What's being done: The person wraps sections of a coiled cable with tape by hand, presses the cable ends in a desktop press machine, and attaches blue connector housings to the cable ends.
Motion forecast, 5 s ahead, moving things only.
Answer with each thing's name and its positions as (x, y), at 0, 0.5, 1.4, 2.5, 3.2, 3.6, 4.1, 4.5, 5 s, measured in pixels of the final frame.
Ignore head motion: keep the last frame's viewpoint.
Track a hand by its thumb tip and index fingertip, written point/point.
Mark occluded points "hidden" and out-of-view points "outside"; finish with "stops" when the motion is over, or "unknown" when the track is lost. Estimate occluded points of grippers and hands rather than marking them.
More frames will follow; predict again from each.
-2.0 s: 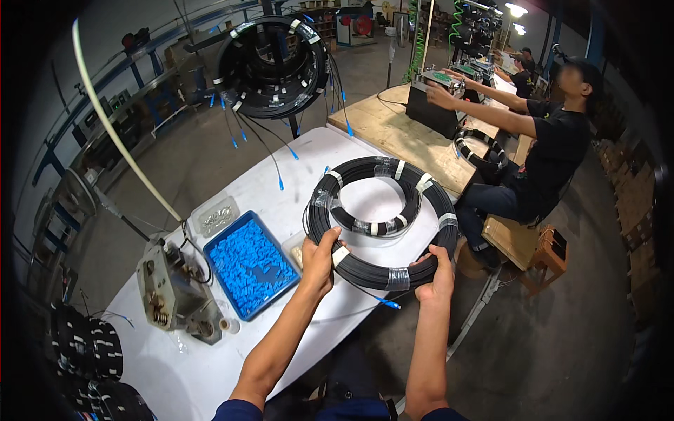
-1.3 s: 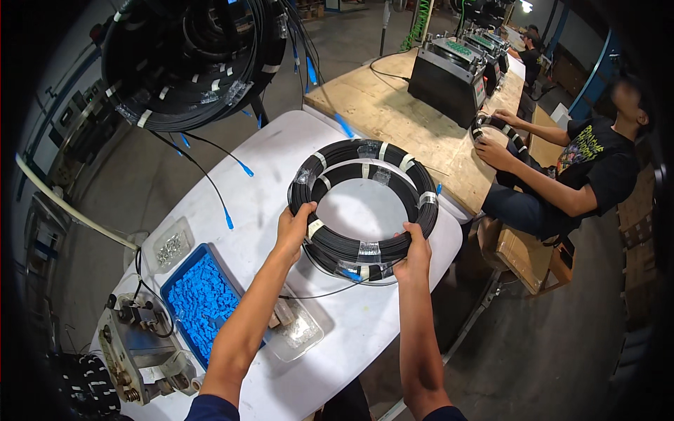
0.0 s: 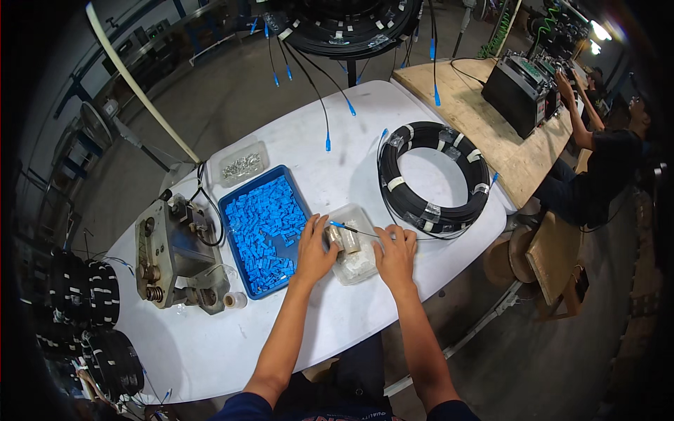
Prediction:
small roll of clear tape: (235, 301) (235, 301) (235, 301) (230, 333) (238, 339) (234, 338) (233, 336) (237, 334) (248, 343)
left hand: (332, 243)/(325, 217) (323, 236)/(325, 221) (260, 321)/(257, 314) (234, 347)/(233, 329) (240, 350)/(240, 334) (226, 344)/(242, 333) (225, 345)/(244, 334) (237, 345)/(246, 329) (229, 340)/(259, 337)
right hand: (376, 246)/(377, 231) (393, 234)/(396, 228) (273, 306)/(265, 297) (236, 343)/(238, 332) (251, 338)/(251, 336) (248, 340)/(250, 333) (250, 342)/(249, 334) (249, 352)/(249, 333) (257, 346)/(252, 322)

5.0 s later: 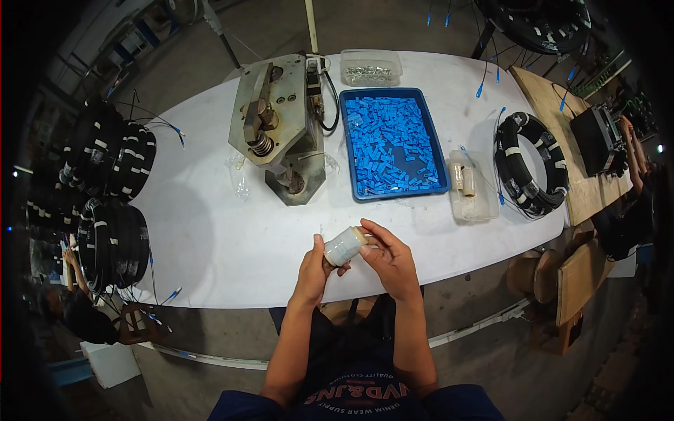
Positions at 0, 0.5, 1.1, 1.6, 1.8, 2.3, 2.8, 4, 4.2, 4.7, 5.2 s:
small roll of clear tape: (344, 245) (352, 247) (366, 246) (382, 240) (415, 239) (492, 239) (496, 228) stops
left hand: (316, 236)/(349, 244) (352, 256)/(351, 235) (359, 252)/(363, 236) (370, 246)/(365, 228) (394, 269)/(392, 235) (468, 269)/(481, 232) (476, 260)/(483, 223) (304, 280)/(274, 260) (311, 279)/(277, 257) (304, 280)/(280, 266) (310, 286)/(285, 270)
right hand: (363, 249)/(362, 221) (364, 254)/(364, 230) (372, 249)/(376, 227) (380, 252)/(391, 225) (402, 250)/(418, 232) (477, 251)/(495, 239) (485, 247)/(497, 236) (317, 277)/(323, 247) (312, 275)/(322, 244) (314, 281)/(323, 249) (308, 280)/(306, 253)

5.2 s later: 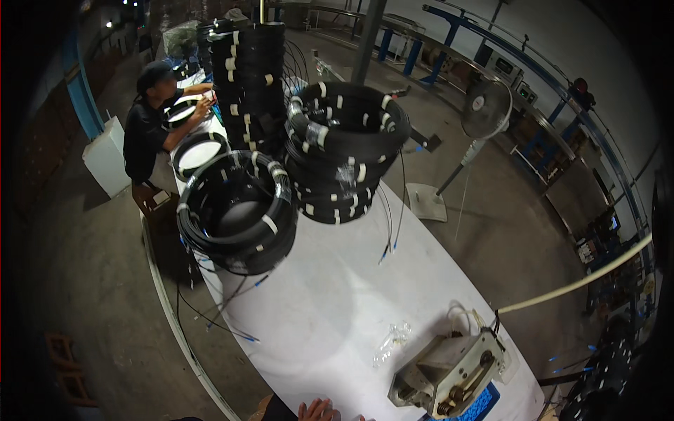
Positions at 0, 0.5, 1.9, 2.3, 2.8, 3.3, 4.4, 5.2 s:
black cable coil with blue-tipped ends: (348, 120) (348, 120) (349, 303) (353, 380) (353, 402) outside outside outside
left hand: outside/(333, 407) (310, 233)/(306, 212) (259, 278)/(279, 273) (304, 321)/(317, 323) (321, 346)/(326, 348) (289, 398)/(291, 399) (338, 391)/(337, 379) (321, 392)/(319, 385)
right hand: outside/(356, 414) (362, 248)/(377, 239) (403, 351)/(429, 330) outside/(380, 413) outside outside outside outside

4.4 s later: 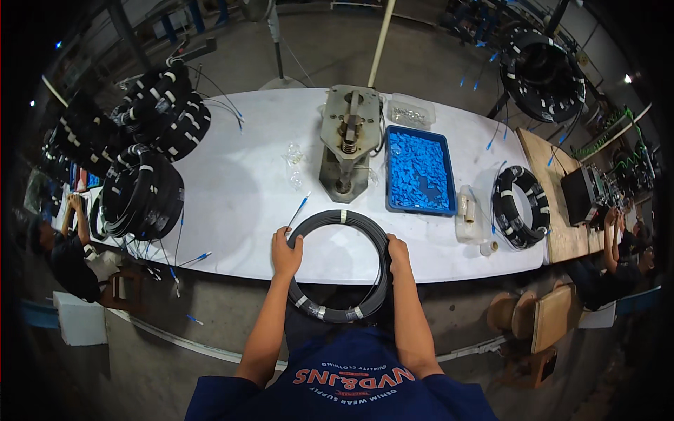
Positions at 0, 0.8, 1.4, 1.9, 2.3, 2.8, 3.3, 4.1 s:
black cable coil with blue-tipped ends: (339, 265) (336, 272) (337, 265) (337, 254) (333, 255) (332, 255) (335, 259) (331, 253)
left hand: (299, 237)/(289, 229) (289, 250)/(284, 248) (299, 221)/(299, 222) (324, 212)/(324, 211) (327, 213)/(327, 210) (338, 218)/(340, 210) (331, 214)/(330, 213) (336, 193)/(326, 199)
right hand: (387, 233)/(385, 239) (377, 233)/(377, 236) (386, 229)/(385, 229) (373, 259)/(390, 241) (354, 223)/(358, 210) (351, 218)/(352, 216) (356, 227)/(358, 226) (356, 199)/(355, 203)

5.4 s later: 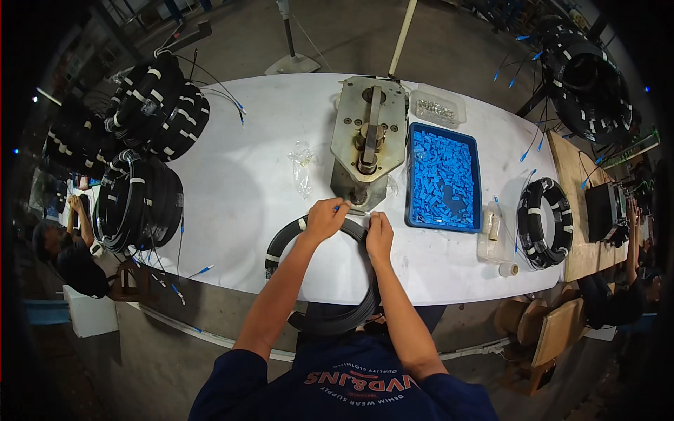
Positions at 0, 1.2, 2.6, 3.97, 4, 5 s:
left hand: (347, 202)/(342, 212) (337, 191)/(331, 204) (338, 189)/(334, 194) (346, 199)/(344, 193) stops
right hand: (374, 214)/(370, 222) (367, 200)/(363, 207) unknown

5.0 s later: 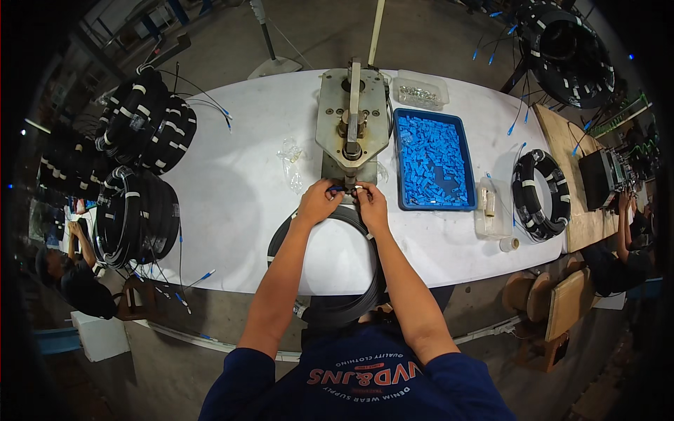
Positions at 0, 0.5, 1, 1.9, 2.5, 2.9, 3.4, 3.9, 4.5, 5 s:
left hand: (341, 192)/(337, 186) (339, 189)/(336, 186) (338, 189)/(337, 184) (340, 190)/(336, 186) (340, 189)/(336, 186) (339, 188)/(337, 185) (339, 185)/(337, 182) (338, 185)/(337, 182) (332, 185)/(334, 184) (327, 183)/(331, 191)

